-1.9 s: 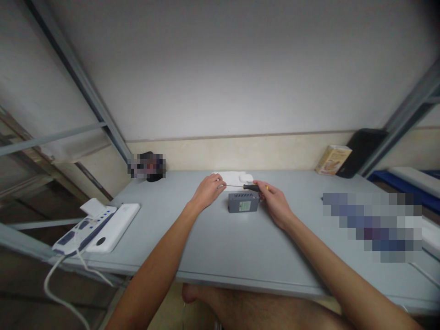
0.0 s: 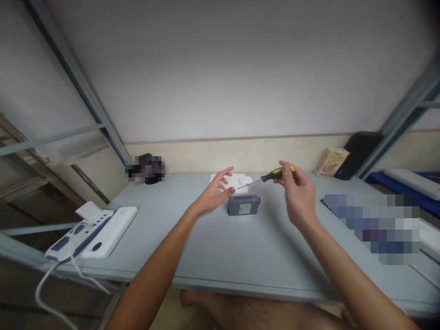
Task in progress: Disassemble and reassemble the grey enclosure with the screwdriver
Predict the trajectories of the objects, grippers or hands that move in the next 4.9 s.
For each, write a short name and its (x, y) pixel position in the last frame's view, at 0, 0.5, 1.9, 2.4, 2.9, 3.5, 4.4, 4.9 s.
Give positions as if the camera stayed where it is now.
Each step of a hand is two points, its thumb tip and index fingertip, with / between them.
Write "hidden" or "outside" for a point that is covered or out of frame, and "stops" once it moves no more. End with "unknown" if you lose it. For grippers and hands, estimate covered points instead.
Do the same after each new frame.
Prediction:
black and yellow screwdriver: (272, 175) (283, 180) (270, 178) (253, 173) (243, 181) (241, 181) (243, 180) (247, 176)
left hand: (237, 188)/(234, 169) (250, 206)/(255, 196) (245, 206)/(251, 201) (245, 206)/(253, 200) (211, 176)/(214, 182) (216, 186)/(218, 186) (219, 184)/(221, 186) (223, 184)/(223, 185)
right hand: (285, 166)/(279, 163) (294, 164)/(290, 160) (274, 163)/(270, 171) (260, 168)/(256, 169) (248, 177)/(244, 177) (246, 178)/(243, 178) (250, 175)/(245, 176) (252, 170)/(248, 171)

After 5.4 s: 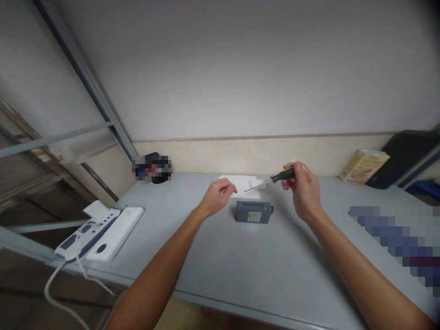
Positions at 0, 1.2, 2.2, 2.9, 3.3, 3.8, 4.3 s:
black and yellow screwdriver: (283, 175) (269, 184) (263, 184) (269, 179) (276, 176) stops
left hand: (234, 186)/(237, 195) (243, 209)/(246, 202) (242, 209)/(246, 200) (244, 210)/(248, 204) (245, 208)/(248, 203) (248, 202)/(249, 201) (251, 204)/(246, 202)
right hand: (298, 162)/(284, 169) (275, 172)/(268, 166) (261, 186)/(263, 170) (266, 176)/(274, 166) (280, 167)/(281, 169) (282, 168)/(283, 172) (281, 171)/(282, 176)

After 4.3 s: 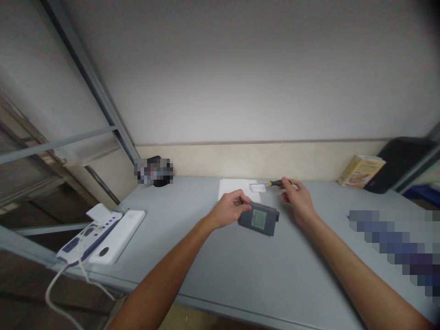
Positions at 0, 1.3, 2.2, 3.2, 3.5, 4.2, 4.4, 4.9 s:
black and yellow screwdriver: (278, 183) (266, 185) (257, 190) (259, 189) stops
left hand: (252, 208)/(247, 205) (250, 204)/(246, 216) (226, 193)/(227, 193) (227, 191)/(230, 191) (229, 192)/(230, 194) stops
right hand: (281, 176)/(282, 180) (270, 181)/(275, 182) (261, 189)/(265, 188) (263, 187)/(267, 186) stops

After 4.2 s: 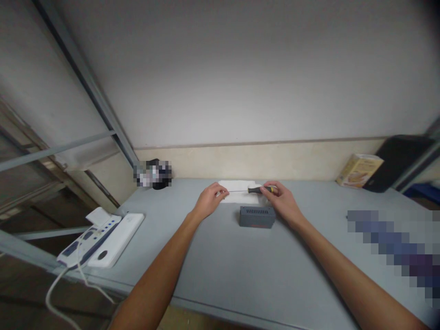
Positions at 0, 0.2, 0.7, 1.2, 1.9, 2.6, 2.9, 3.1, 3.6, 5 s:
black and yellow screwdriver: (256, 190) (257, 189) (258, 189) (259, 189) (259, 189) (260, 189) (263, 185) (271, 179) (290, 180) (289, 181)
left hand: (228, 193)/(228, 195) (228, 193)/(228, 194) (229, 194)/(229, 195) (230, 193)/(230, 195) (231, 194)/(232, 196) (232, 196)/(232, 198) (236, 196)/(235, 198) (241, 194)/(240, 198) (252, 208)/(253, 193) (260, 210)/(261, 207)
right hand: (261, 188)/(263, 187) (261, 188)/(261, 186) (262, 187)/(262, 185) (264, 186)/(263, 184) (263, 186)/(263, 184) (263, 186)/(264, 184) (267, 183)/(268, 175) (277, 175)/(276, 169) (298, 168)/(293, 163) (296, 172)/(292, 166)

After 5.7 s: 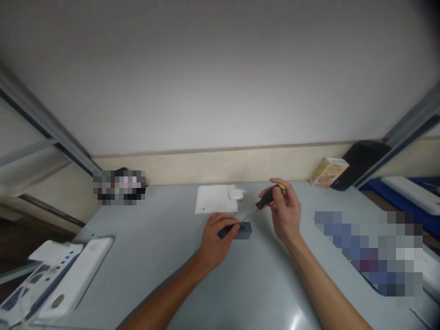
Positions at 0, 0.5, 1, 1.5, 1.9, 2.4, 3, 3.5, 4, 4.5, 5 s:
black and yellow screwdriver: (266, 198) (264, 200) (278, 199) (271, 201) (266, 199) (266, 191) (232, 201) (230, 202) (229, 204) (231, 202) (233, 201)
left hand: (237, 224)/(240, 225) (238, 224)/(239, 225) (241, 230)/(240, 222) (241, 231)/(243, 222) (241, 233)/(246, 224) (241, 233)/(245, 225) (237, 234)/(244, 222) (196, 206)/(200, 204) (203, 210)/(204, 211) stops
right hand: (274, 190)/(271, 181) (271, 191)/(269, 183) (286, 187)/(283, 180) (277, 191)/(275, 183) (278, 195)/(265, 184) (272, 183)/(269, 184) (239, 201)/(237, 197) (237, 204)/(234, 198) (237, 205)/(233, 199) (238, 203)/(235, 197) (240, 202)/(237, 197)

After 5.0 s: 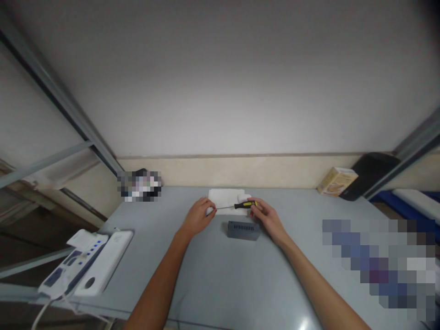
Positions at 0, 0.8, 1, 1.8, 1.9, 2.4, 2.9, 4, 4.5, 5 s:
black and yellow screwdriver: (243, 204) (244, 205) (244, 205) (266, 198) (268, 198) (260, 204) (242, 203) (261, 203) stops
tiny black screw: (216, 209) (218, 210) (219, 211) (234, 211) (234, 214) (232, 220) hidden hidden hidden hidden
left hand: (215, 209)/(216, 210) (218, 212)/(217, 212) (219, 212)/(219, 212) (223, 209)/(227, 211) (226, 214)/(228, 215) (232, 222)/(232, 222) (234, 222)/(232, 222) (234, 223)/(232, 225) (233, 224)/(233, 218) (232, 225)/(235, 222)
right hand: (251, 205)/(247, 201) (251, 206)/(247, 200) (252, 204)/(248, 200) (276, 193)/(269, 191) (278, 193)/(271, 191) (270, 200)/(264, 196) (246, 202)/(237, 192) (266, 194)/(262, 195) (269, 194)/(265, 195) (269, 197)/(267, 200)

